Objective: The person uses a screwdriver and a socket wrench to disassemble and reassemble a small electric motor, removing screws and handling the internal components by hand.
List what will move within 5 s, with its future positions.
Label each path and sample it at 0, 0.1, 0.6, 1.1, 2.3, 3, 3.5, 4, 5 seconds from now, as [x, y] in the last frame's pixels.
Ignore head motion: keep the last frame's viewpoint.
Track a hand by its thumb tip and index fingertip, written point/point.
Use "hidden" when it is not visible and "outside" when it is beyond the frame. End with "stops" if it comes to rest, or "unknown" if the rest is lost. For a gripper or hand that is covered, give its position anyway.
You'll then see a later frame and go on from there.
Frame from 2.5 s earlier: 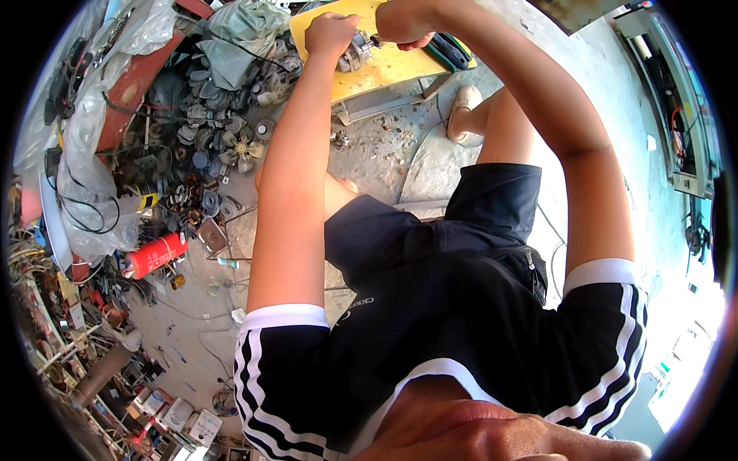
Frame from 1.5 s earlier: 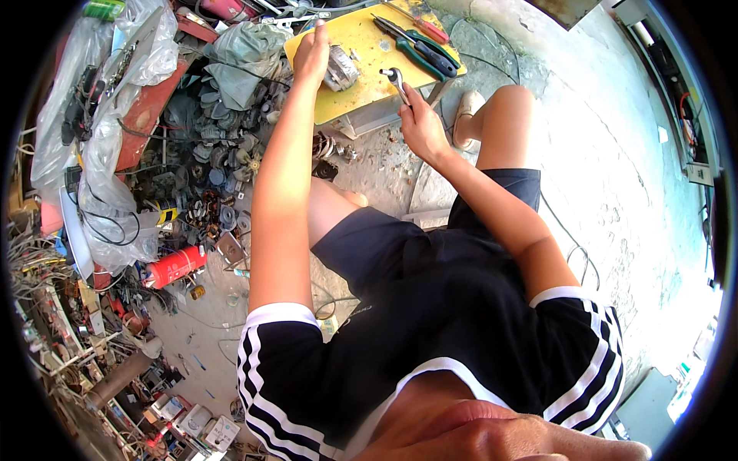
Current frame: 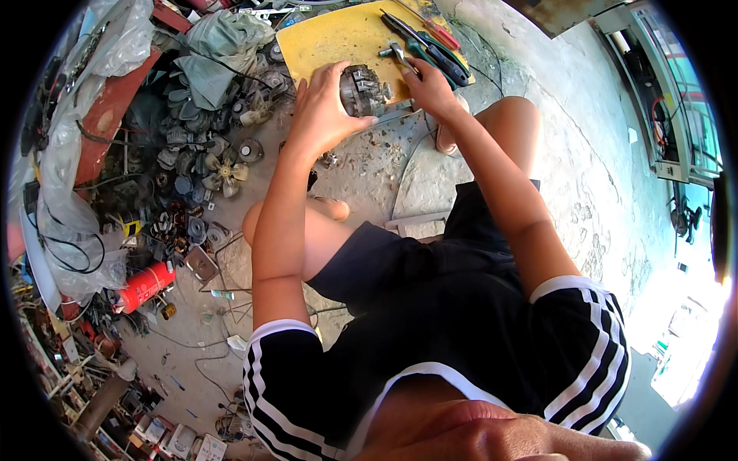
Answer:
small grey metal electric motor: [362, 91] [362, 91] [347, 77] stops
long black-handled screwdriver: [424, 43] [424, 43] [424, 43] [424, 45] [418, 56] [443, 32] [418, 63] [401, 80] [415, 65]
left hand: [368, 118]/[343, 58] [369, 117]/[345, 59] [355, 102]/[331, 50] [365, 104]/[329, 50] [363, 97]/[334, 49] [362, 99]/[336, 49] [362, 97]/[335, 49] [367, 92]/[331, 48] [369, 95]/[336, 50]
right hand: [406, 70]/[406, 62] [412, 70]/[410, 63] [398, 69]/[398, 61] [427, 63]/[442, 48] [445, 61]/[427, 51] [461, 37]/[439, 27] [445, 72]/[430, 59] [421, 93]/[411, 83] [437, 76]/[426, 65]

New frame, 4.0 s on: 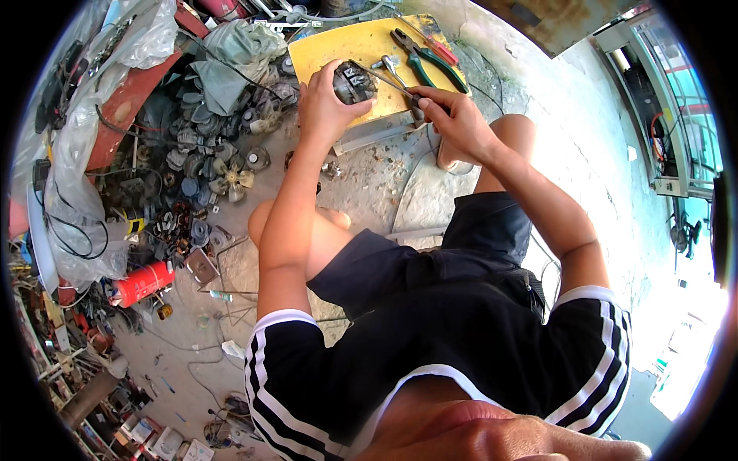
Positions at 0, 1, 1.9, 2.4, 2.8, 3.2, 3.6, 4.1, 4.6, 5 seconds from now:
long black-handled screwdriver: [404, 91] [417, 78] [409, 61] [419, 61] [415, 66] [428, 79] [424, 76] [424, 73] [434, 89] [438, 82]
left hand: [373, 104]/[341, 61] [374, 106]/[345, 63] [367, 102]/[338, 60] [368, 110]/[347, 62] [365, 110]/[347, 62] [365, 113]/[349, 64] [364, 113]/[345, 65] [355, 114]/[341, 65] [358, 120]/[349, 65] [361, 120]/[353, 68]
right hand: [422, 104]/[413, 96] [437, 89]/[427, 79] [427, 68]/[405, 58] [444, 62]/[426, 53] [438, 72]/[422, 59] [445, 85]/[434, 75] [445, 86]/[434, 74] [439, 78]/[424, 69] [445, 94]/[431, 89] [445, 78]/[431, 81]

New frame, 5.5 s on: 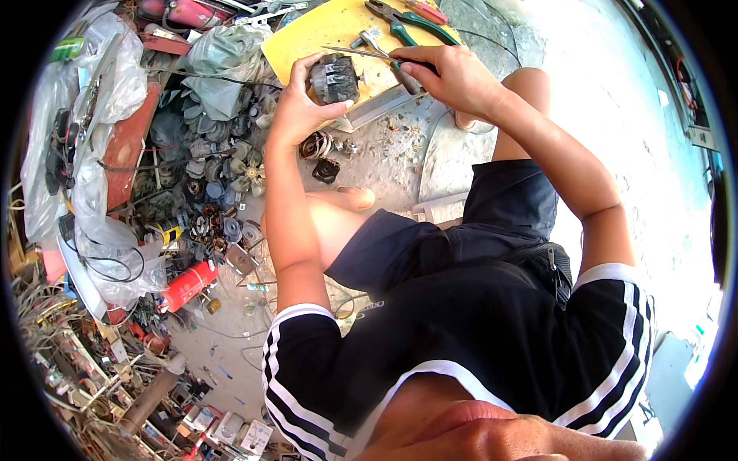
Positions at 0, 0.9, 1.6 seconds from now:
long black-handled screwdriver: [386, 56] [403, 81] [404, 63]
left hand: [348, 107]/[324, 57] [352, 101]/[320, 57] [363, 99]/[324, 57]
right hand: [409, 67]/[400, 51] [418, 88]/[408, 77] [413, 76]/[405, 57]

